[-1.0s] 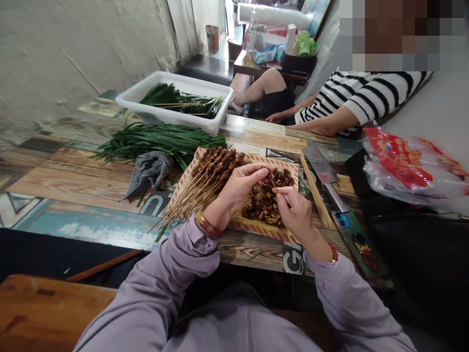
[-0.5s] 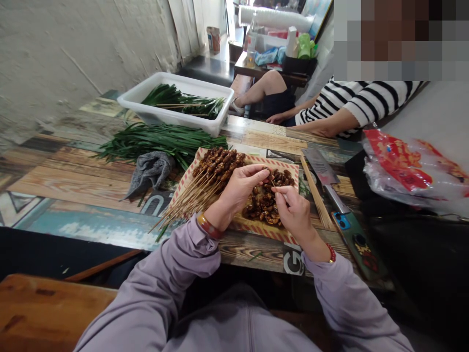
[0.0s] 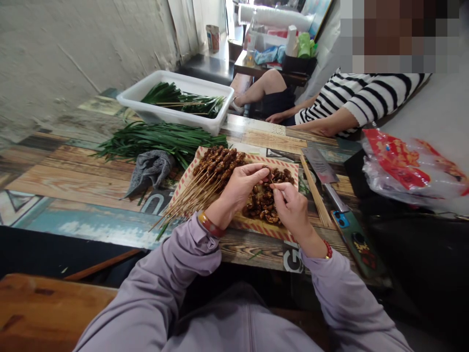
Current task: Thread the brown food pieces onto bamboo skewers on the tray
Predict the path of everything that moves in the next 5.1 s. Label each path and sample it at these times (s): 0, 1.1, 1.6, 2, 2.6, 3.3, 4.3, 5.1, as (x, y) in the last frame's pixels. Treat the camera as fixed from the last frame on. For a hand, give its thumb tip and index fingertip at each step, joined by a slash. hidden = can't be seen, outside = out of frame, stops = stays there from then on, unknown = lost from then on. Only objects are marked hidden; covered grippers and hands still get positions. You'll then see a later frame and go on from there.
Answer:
bamboo skewer: (274, 185) (274, 184) (284, 182) (285, 181) (284, 181) (276, 184) (271, 187) (271, 187)
brown food piece: (267, 179) (270, 181) (281, 181) (283, 181) (281, 180) (273, 180) (268, 183) (268, 182)
left hand: (272, 171)/(272, 171) (276, 175)/(275, 176) (264, 164)/(264, 163) (257, 179)/(256, 181) (258, 178)/(259, 180) (264, 170)/(264, 161) (262, 168)/(263, 159) (262, 168)/(260, 160)
right hand: (276, 191)/(270, 189) (275, 189)/(271, 189) (287, 184)/(284, 187) (288, 184)/(284, 186) (286, 185)/(281, 186) (282, 191)/(276, 192) (277, 194)/(271, 194) (278, 194)/(271, 195)

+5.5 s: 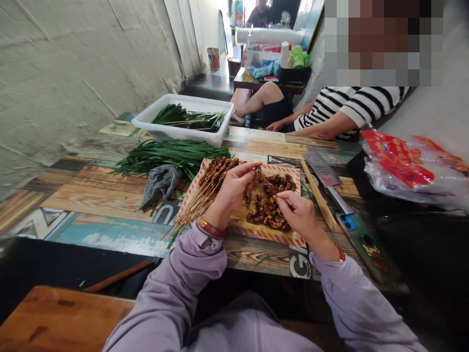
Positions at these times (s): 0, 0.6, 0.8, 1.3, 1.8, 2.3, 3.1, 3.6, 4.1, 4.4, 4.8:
left hand: (259, 175)/(262, 165) (262, 174)/(260, 164) (261, 174)/(260, 165) (261, 173)/(261, 165) (256, 170)/(255, 163) (254, 168)/(249, 164) (255, 168)/(249, 165) (255, 168)/(249, 165) (258, 170)/(251, 166) stops

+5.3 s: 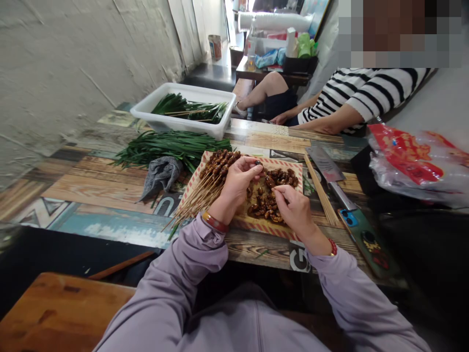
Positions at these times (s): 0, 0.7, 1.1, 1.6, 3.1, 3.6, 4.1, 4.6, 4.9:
brown food piece: (259, 169) (260, 168) (260, 168) (262, 168) (258, 167) (264, 158) (263, 159) (266, 157) (263, 160)
left hand: (265, 168)/(258, 163) (261, 163)/(260, 162) (262, 163)/(260, 162) (262, 161)/(262, 162) (261, 160)/(260, 162) (271, 169)/(272, 169) (271, 172)/(274, 173) (278, 178)/(281, 179) (264, 164)/(266, 166)

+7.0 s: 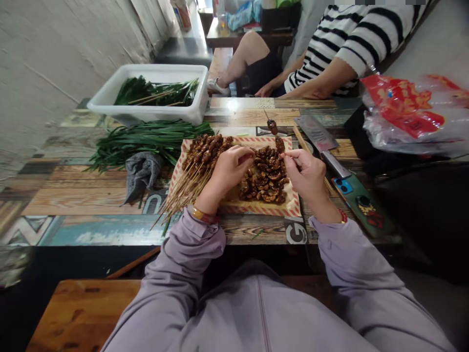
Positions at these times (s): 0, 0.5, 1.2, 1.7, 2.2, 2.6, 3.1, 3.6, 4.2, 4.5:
bamboo skewer: (279, 144) (281, 143) (281, 144) (281, 143) (280, 142) (280, 144) (279, 145) (263, 160) stops
brown food piece: (280, 145) (282, 143) (281, 143) (281, 143) (280, 142) (280, 144) (279, 145) (263, 160) stops
brown food piece: (273, 127) (274, 126) (274, 125) (274, 125) (273, 124) (272, 126) (270, 127) (252, 146) stops
left hand: (253, 160)/(257, 157) (252, 160)/(257, 157) (263, 175)/(268, 171) (260, 168)/(262, 165) (267, 169)/(272, 163) (275, 179)/(274, 174) (259, 157)/(257, 152) (251, 153)/(248, 144) (249, 150)/(249, 147) (248, 151)/(245, 146)
right hand: (286, 157)/(282, 158) (287, 155)/(282, 158) (287, 154)/(283, 156) (287, 155)/(282, 156) (287, 155)/(282, 156) (286, 155)/(281, 157) (284, 159)/(279, 159) (272, 169)/(266, 171) stops

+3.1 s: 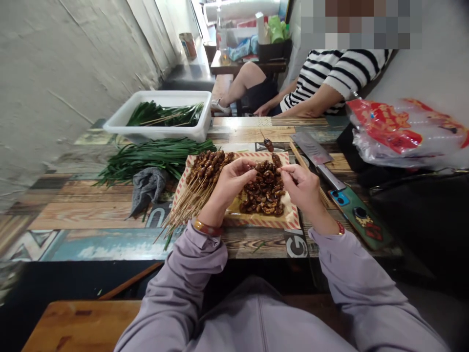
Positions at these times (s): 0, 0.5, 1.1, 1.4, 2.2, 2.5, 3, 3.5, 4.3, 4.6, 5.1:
bamboo skewer: (276, 160) (262, 174) (262, 175) (262, 175) (259, 175) (264, 171) (275, 161) (276, 161) (272, 165) (276, 160) (276, 160)
brown food piece: (276, 160) (262, 174) (262, 174) (262, 174) (258, 174) (264, 171) (276, 161) (276, 161) (272, 165) (276, 160) (276, 160)
brown food piece: (268, 145) (252, 161) (251, 162) (251, 162) (246, 163) (255, 157) (268, 146) (269, 147) (264, 151) (268, 147) (268, 145)
left hand: (259, 172)/(256, 167) (251, 168)/(248, 160) (249, 166)/(249, 162) (248, 166)/(246, 161) (243, 161)/(243, 158) (246, 163)/(248, 161) (246, 182)/(250, 183) (253, 181)/(257, 181) stops
right hand: (282, 173)/(277, 173) (271, 183)/(265, 184) (271, 183)/(265, 183) (270, 183)/(265, 183) (268, 185)/(263, 185) (272, 182)/(267, 182) (281, 173)/(277, 173) (282, 172)/(278, 171) (278, 173)/(275, 174) (279, 170)/(276, 173) (280, 169)/(277, 172)

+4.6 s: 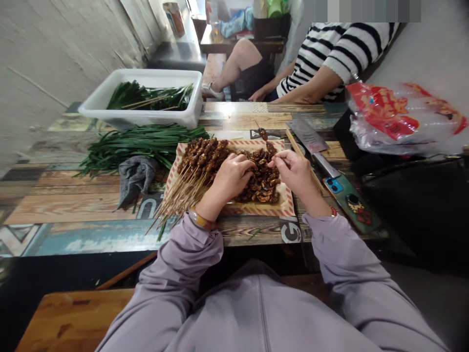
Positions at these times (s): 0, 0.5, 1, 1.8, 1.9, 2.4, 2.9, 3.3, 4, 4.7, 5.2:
bamboo skewer: (271, 149) (271, 148) (273, 147) (272, 147) (272, 147) (271, 149) (271, 150) (271, 150) (266, 153) (263, 152) (262, 155)
brown food piece: (271, 149) (271, 148) (273, 147) (272, 147) (272, 147) (271, 149) (271, 150) (271, 150) (265, 154) stops
brown food piece: (263, 134) (263, 132) (266, 131) (265, 132) (265, 132) (264, 133) (264, 132) (263, 134) (257, 137) (255, 135) (253, 137)
left hand: (251, 171)/(256, 169) (251, 169)/(254, 168) (256, 179)/(264, 175) (255, 174)/(259, 173) (254, 173)/(259, 173) (262, 186)/(257, 181) (256, 182)/(256, 180) (259, 182)/(260, 179) (260, 170)/(259, 156) (262, 172)/(261, 164) (263, 172)/(262, 164)

